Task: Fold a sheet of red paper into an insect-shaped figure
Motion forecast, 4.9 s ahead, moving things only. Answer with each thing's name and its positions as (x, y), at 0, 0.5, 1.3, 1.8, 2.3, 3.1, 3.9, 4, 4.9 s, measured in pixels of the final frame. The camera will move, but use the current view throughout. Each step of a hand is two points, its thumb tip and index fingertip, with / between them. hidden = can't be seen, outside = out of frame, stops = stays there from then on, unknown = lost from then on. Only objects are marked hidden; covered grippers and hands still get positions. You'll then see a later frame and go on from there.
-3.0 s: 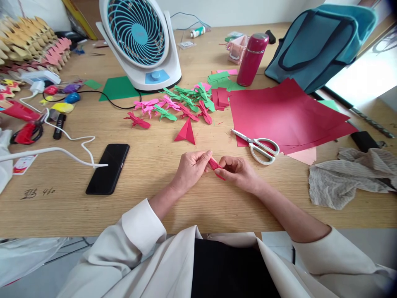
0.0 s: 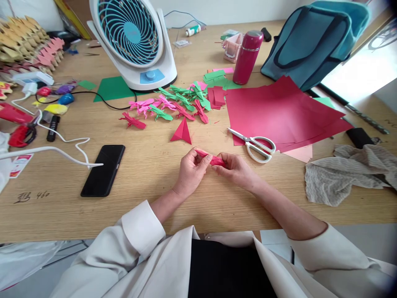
narrow folded red paper figure: (212, 160) (212, 159) (212, 158) (212, 169) (212, 171) (210, 170) (208, 166) (209, 168) (213, 174)
left hand: (212, 155)/(207, 159) (212, 154)/(207, 158) (212, 155)/(208, 159) (214, 166)/(208, 168) (213, 169)/(213, 170) (209, 168)/(210, 170) (205, 163)/(203, 164) (205, 163)/(204, 165) (209, 175)/(210, 177)
right hand: (212, 167)/(216, 169) (212, 166)/(219, 169) (213, 163)/(217, 166) (214, 168)/(218, 172) (215, 170)/(219, 174) (216, 169)/(217, 174) (220, 172)/(216, 169) (219, 172)/(217, 171) (218, 177)/(218, 178)

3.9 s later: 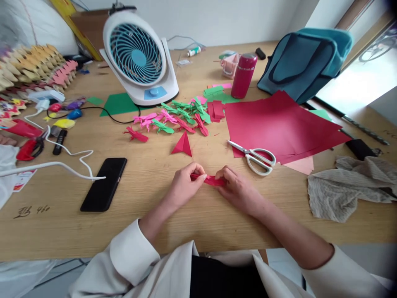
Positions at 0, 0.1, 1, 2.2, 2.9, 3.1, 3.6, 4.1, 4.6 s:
narrow folded red paper figure: (209, 180) (210, 182) (214, 188) (215, 186) stops
left hand: (206, 177)/(204, 178) (206, 177)/(205, 179) (210, 189)/(211, 191) (213, 191)/(211, 195) (214, 191)/(212, 194) (213, 190)/(213, 193) (214, 187)/(214, 192) stops
right hand: (221, 186)/(217, 184) (220, 186)/(218, 185) (219, 191)/(219, 192) (219, 189)/(220, 193) (221, 189)/(223, 193) (222, 189)/(225, 193) (227, 186)/(229, 191) (232, 191)/(226, 193) (230, 198)/(219, 195)

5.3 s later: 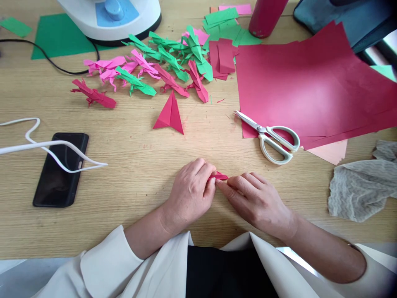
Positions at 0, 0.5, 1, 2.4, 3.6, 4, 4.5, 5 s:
narrow folded red paper figure: (218, 175) (217, 176) (219, 176) (218, 177) (217, 177) (216, 179) (210, 169) (210, 171)
left hand: (210, 178)/(214, 180) (212, 177)/(214, 180) (212, 176)/(215, 180) (210, 178)/(216, 178) (208, 179)/(217, 173) (208, 181)/(220, 177) (209, 175)/(202, 147) (206, 171)/(203, 174)
right hand: (230, 195)/(218, 187) (225, 178)/(227, 183) (231, 178)/(231, 184) (236, 196)/(225, 181) (233, 195)/(226, 187) (222, 179)/(222, 179) (210, 176)/(218, 175) (203, 186)/(212, 179)

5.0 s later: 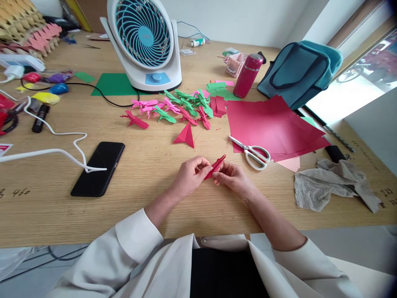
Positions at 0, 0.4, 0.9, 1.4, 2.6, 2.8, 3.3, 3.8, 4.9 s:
narrow folded red paper figure: (215, 167) (216, 169) (216, 171) (215, 171) (209, 181) (210, 182) (208, 181) (206, 180) (204, 181)
left hand: (212, 167)/(209, 171) (214, 169)/(210, 174) (213, 171)/(209, 176) (215, 172)/(210, 174) (203, 184)/(209, 187) (204, 187)/(209, 187) (205, 182)/(206, 183) (199, 181)/(201, 185) (197, 181)/(198, 183)
right hand: (212, 174)/(216, 174) (215, 168)/(217, 172) (214, 169)/(217, 169) (217, 170)/(219, 165) (214, 187)/(213, 191) (214, 186)/(213, 192) (214, 184)/(211, 189) (212, 183)/(210, 189) (212, 181)/(210, 184)

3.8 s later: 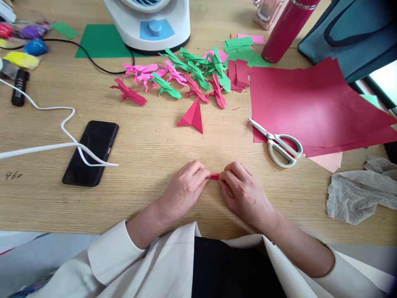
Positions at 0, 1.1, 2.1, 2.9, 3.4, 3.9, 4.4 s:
narrow folded red paper figure: (215, 176) (213, 176) (213, 176) (220, 177) (220, 177) (220, 176) (226, 178)
left hand: (206, 177)/(209, 181) (204, 175)/(205, 179) (200, 194)/(211, 181) (208, 198)/(219, 180) (217, 202)/(218, 180) (220, 205)/(220, 179) (215, 205)/(218, 180)
right hand: (223, 180)/(220, 186) (223, 177)/(220, 181) (224, 178)/(222, 182) (233, 179)/(229, 181) (231, 180)/(228, 181) (232, 178)/(228, 181) (230, 181)/(225, 179)

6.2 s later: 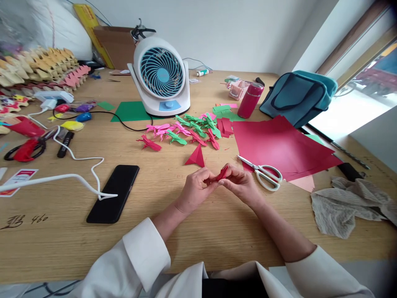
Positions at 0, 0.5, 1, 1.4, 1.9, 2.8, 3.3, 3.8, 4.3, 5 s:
narrow folded red paper figure: (223, 173) (219, 175) (214, 177) (214, 179) (213, 179) (214, 176) (210, 175) (209, 172) (214, 169) (210, 169)
left hand: (222, 181)/(216, 185) (221, 179)/(217, 177) (217, 175)/(212, 179) (218, 177)/(212, 179) (218, 178)/(212, 180) (220, 179)/(214, 180) (216, 176)/(208, 180) (217, 177)/(208, 181) (219, 178)/(212, 181) (214, 176)/(207, 181)
right hand: (220, 182)/(223, 183) (217, 180)/(220, 183) (216, 180)/(217, 186) (215, 180)/(217, 189) (213, 182)/(219, 190) (212, 188)/(220, 191) (215, 182)/(217, 190) (213, 187)/(216, 191) (214, 182)/(221, 188) (212, 183)/(216, 188)

